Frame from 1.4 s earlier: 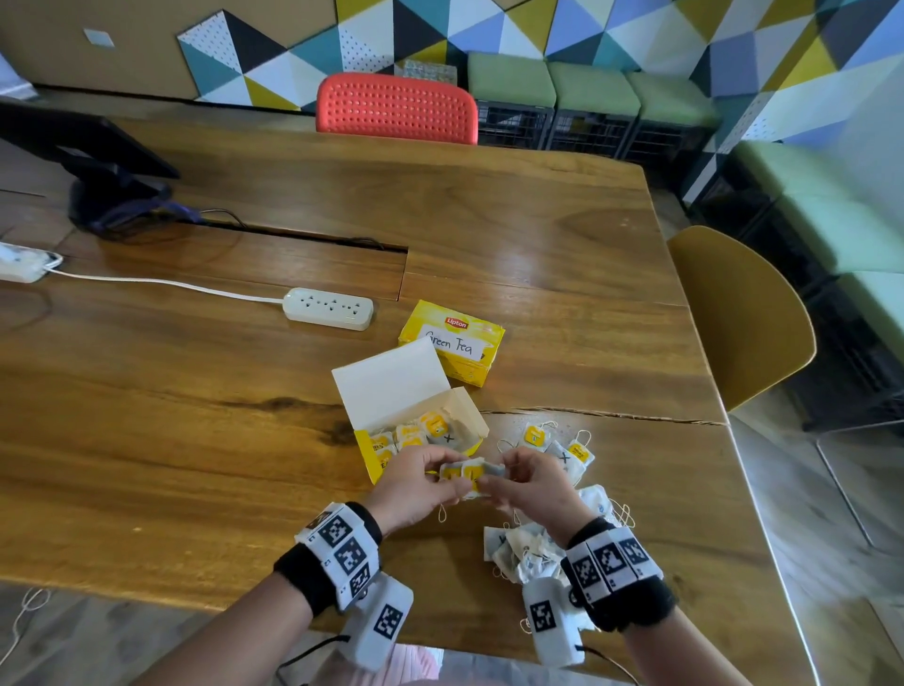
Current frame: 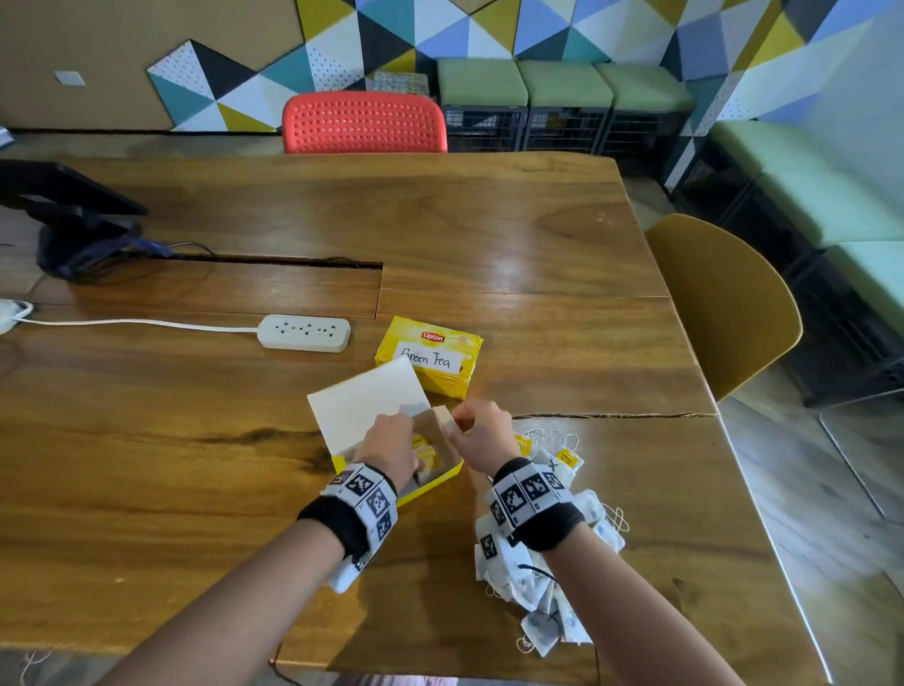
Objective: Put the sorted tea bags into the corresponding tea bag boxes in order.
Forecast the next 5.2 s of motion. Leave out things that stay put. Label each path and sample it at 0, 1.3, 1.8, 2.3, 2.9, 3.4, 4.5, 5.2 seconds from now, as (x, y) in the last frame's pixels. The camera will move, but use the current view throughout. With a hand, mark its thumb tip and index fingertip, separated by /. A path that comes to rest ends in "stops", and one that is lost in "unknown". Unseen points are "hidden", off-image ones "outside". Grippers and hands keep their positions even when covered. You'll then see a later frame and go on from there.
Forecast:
open yellow tea box with white lid: (388, 436) (399, 458) stops
tea bag with yellow tag: (524, 446) (509, 471) (467, 507) (422, 483) (442, 490) (431, 469) (402, 450) (384, 454)
tea bag with yellow tag: hidden hidden (505, 477) (501, 477) (487, 482) (449, 501) (404, 464) (389, 468)
left hand: (414, 452)/(407, 437) (436, 529)/(448, 513) (465, 502)/(460, 510) (427, 475)/(433, 468) (445, 473)/(467, 492) (438, 474)/(447, 484) (403, 444)/(399, 470) (385, 439)/(369, 461)
right hand: (450, 426)/(451, 426) (496, 492)/(503, 461) (501, 522)/(505, 467) (502, 484)/(506, 465) (472, 482)/(463, 474) (456, 518)/(437, 498) (453, 457)/(467, 447) (441, 473)/(443, 480)

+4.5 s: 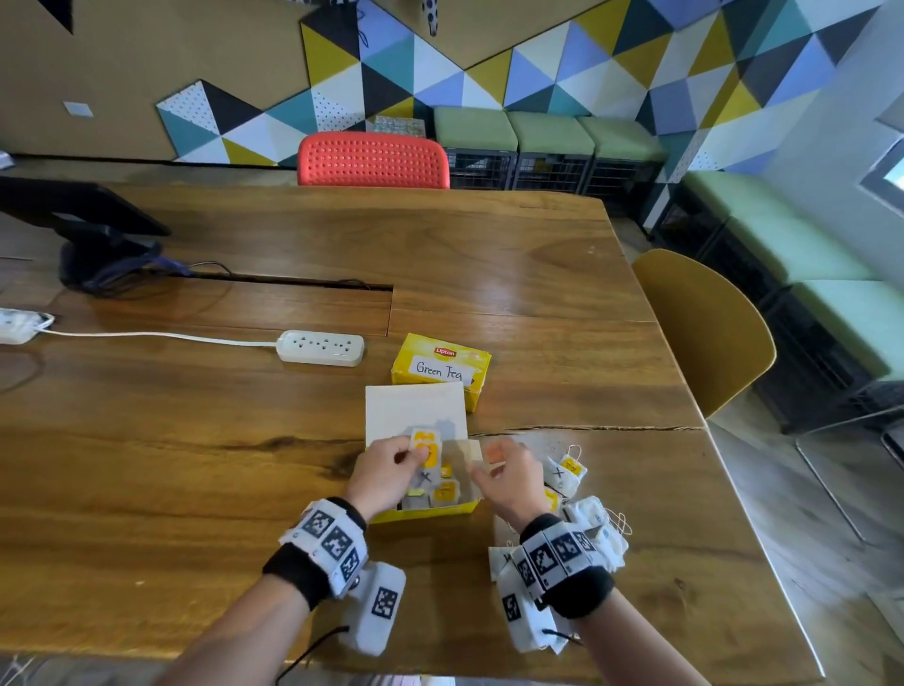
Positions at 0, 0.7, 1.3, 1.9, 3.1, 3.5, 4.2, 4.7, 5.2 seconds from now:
open yellow tea box with white lid: (420, 461) (416, 457) (408, 454) (406, 452) (404, 443) (405, 441) (398, 430) (400, 432) (406, 433)
tea bag with yellow tag: (425, 451) (409, 455) (401, 447) (434, 465) (432, 460) (432, 453) (428, 441) (431, 442) (439, 449)
tea bag with yellow tag: (427, 465) (412, 469) (405, 462) (439, 480) (434, 471) (438, 466) hidden hidden hidden
left hand: (425, 446)/(422, 470) (407, 442)/(394, 461) (399, 439)/(382, 455) (433, 458)/(427, 473) (423, 435)/(424, 439) (434, 444)/(427, 445) (439, 441)/(426, 452) (428, 438)/(415, 431) (431, 467)/(440, 459)
right hand: (470, 461)/(482, 452) (458, 477)/(459, 484) (455, 445)/(453, 452) (456, 445)/(447, 454) (447, 470)/(443, 459) (453, 440)/(448, 446) (457, 423)/(440, 428) (455, 443)/(451, 444) (468, 444)/(457, 443)

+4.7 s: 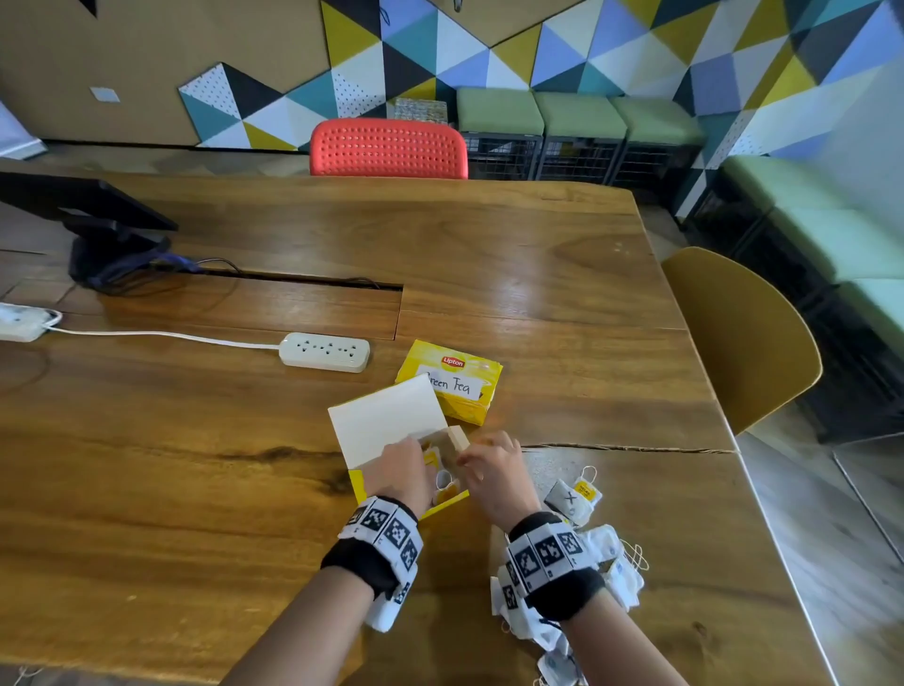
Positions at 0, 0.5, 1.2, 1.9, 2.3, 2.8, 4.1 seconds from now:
open yellow tea box with white lid: (400, 450) (406, 451) (408, 463) (405, 460) (412, 465) stops
left hand: (430, 457)/(417, 447) (432, 489)/(442, 479) (417, 460)/(420, 460) (420, 443)/(433, 433) (428, 441)/(434, 427) (447, 441)/(461, 437) (446, 453)/(460, 443)
right hand: (458, 463)/(454, 463) (473, 465)/(461, 463) (459, 474)/(463, 475) (456, 449)/(448, 446) (486, 470)/(477, 456) (480, 471)/(473, 452) (480, 468)/(477, 460)

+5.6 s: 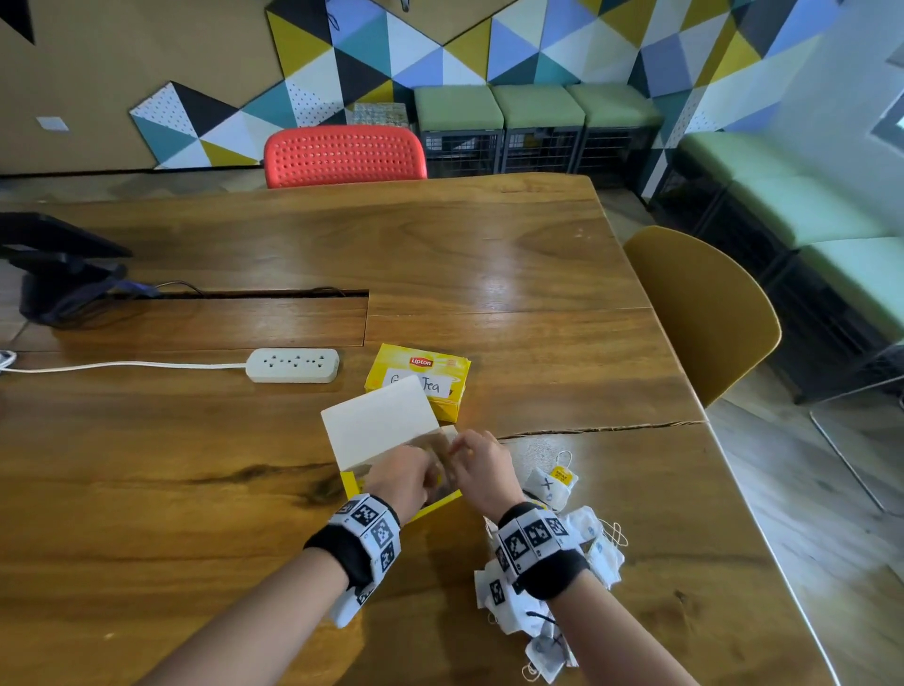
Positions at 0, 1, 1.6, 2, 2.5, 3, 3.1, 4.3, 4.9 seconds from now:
tea bag with yellow tag: (552, 485) (542, 475) (483, 530) (460, 523) (434, 495) (433, 501) (433, 500) (431, 490) (441, 475)
tea bag with yellow tag: hidden hidden (494, 513) (493, 506) (491, 509) (489, 491) (484, 487) (438, 482) (446, 466)
left hand: (427, 482)/(436, 483) (431, 584)/(440, 568) (473, 542)/(477, 524) (449, 526)/(439, 518) (431, 501)/(441, 491) (429, 491)/(430, 466) (426, 493)/(431, 466) (430, 478)/(432, 468) (424, 475)/(435, 460)
right hand: (457, 456)/(450, 453) (528, 485)/(535, 477) (471, 565)/(479, 522) (483, 506)/(485, 501) (497, 503)/(498, 497) (494, 477)/(482, 471) (489, 476)/(476, 467) (453, 460)/(454, 458) (449, 459)/(450, 453)

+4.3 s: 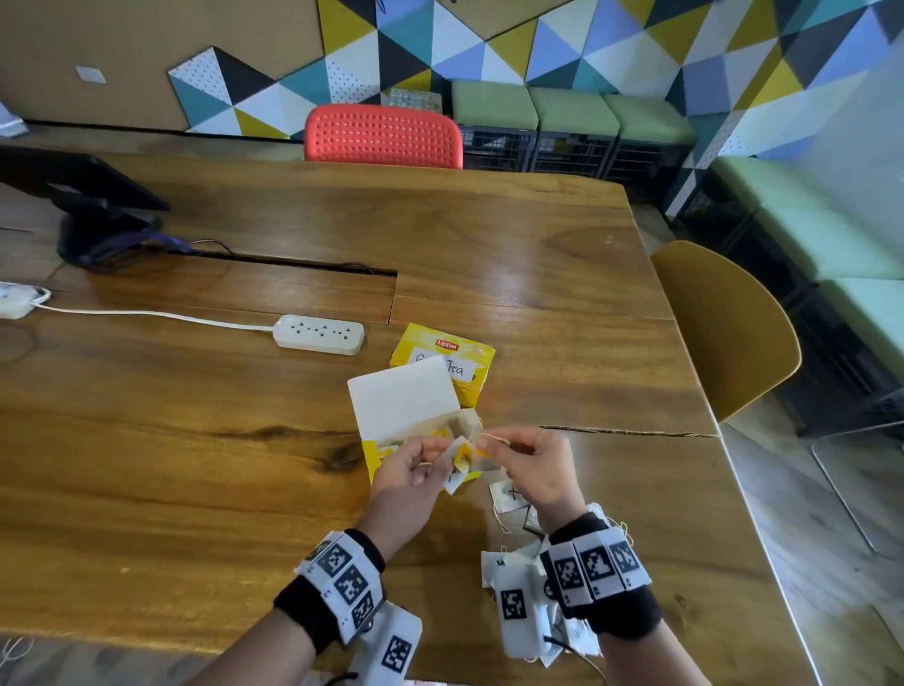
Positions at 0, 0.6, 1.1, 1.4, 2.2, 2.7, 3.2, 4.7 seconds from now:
tea bag with yellow tag: (453, 465) (464, 453) (439, 428) (454, 437) (454, 443) (454, 447) hidden hidden
tea bag with yellow tag: (462, 458) (470, 445) (441, 423) (454, 433) (455, 445) (455, 453) hidden hidden
tea bag marked with an X: (507, 495) (507, 495) (507, 495) (507, 495) (507, 495) (507, 495) (521, 493) (432, 429)
tea bag with yellow tag: (537, 519) (537, 519) hidden hidden hidden (543, 507) (563, 507) (427, 420)
left hand: (453, 454)/(456, 445) (447, 451)/(459, 438) (440, 417)/(437, 427) (456, 435)/(445, 435) (465, 449)/(460, 445) (487, 535)/(499, 526) (508, 488)/(520, 462) (429, 420)/(423, 402)
right hand: (478, 439)/(479, 437) (473, 438)/(475, 433) (463, 438)/(483, 425) (471, 434)/(473, 440) (481, 440)/(481, 440) (539, 507)/(537, 485) (555, 509)/(559, 499) (478, 432)/(496, 421)

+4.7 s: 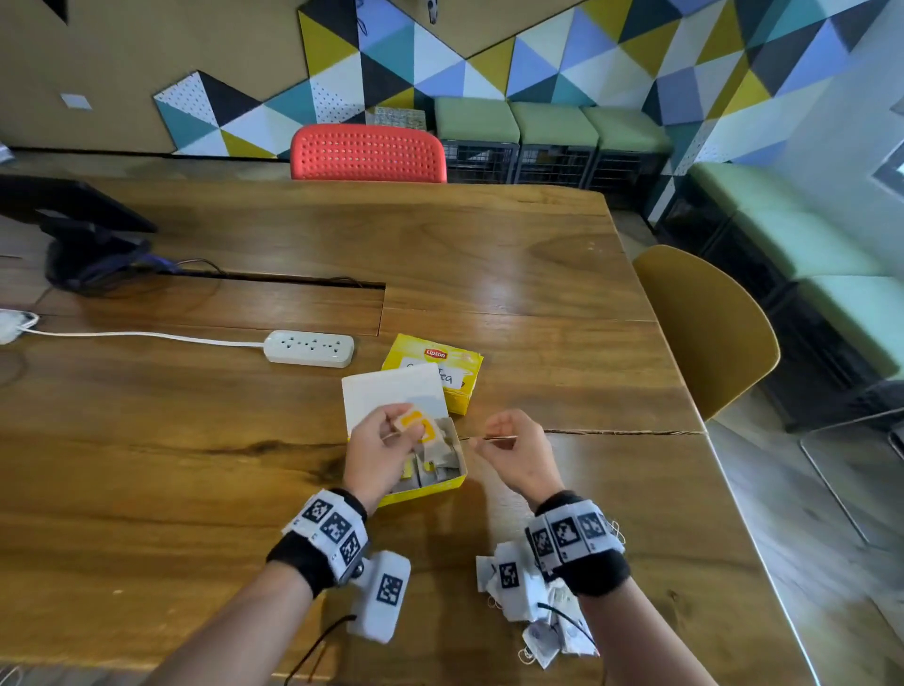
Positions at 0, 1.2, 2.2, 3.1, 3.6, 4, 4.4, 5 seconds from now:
tea bag marked with an X: (422, 436) (442, 458) hidden hidden hidden hidden hidden hidden
tea bag with yellow tag: (417, 427) (438, 453) hidden hidden hidden hidden hidden hidden
tea bag with yellow tag: hidden hidden (580, 523) (573, 527) (546, 503) (529, 511) (520, 520) (505, 499)
left hand: (419, 427)/(413, 410) (450, 455)/(452, 448) (529, 579)/(533, 554) (549, 518)/(542, 512) (540, 502)/(538, 501) (527, 532)/(527, 512) (514, 489)/(515, 490) (499, 500)/(501, 466)
right hand: (468, 437)/(486, 425) (470, 450)/(470, 440) (561, 577)/(562, 551) (559, 545)/(570, 523) (566, 511)/(567, 495) (547, 497)/(541, 495) (533, 522)/(537, 506) (512, 493)/(514, 463)

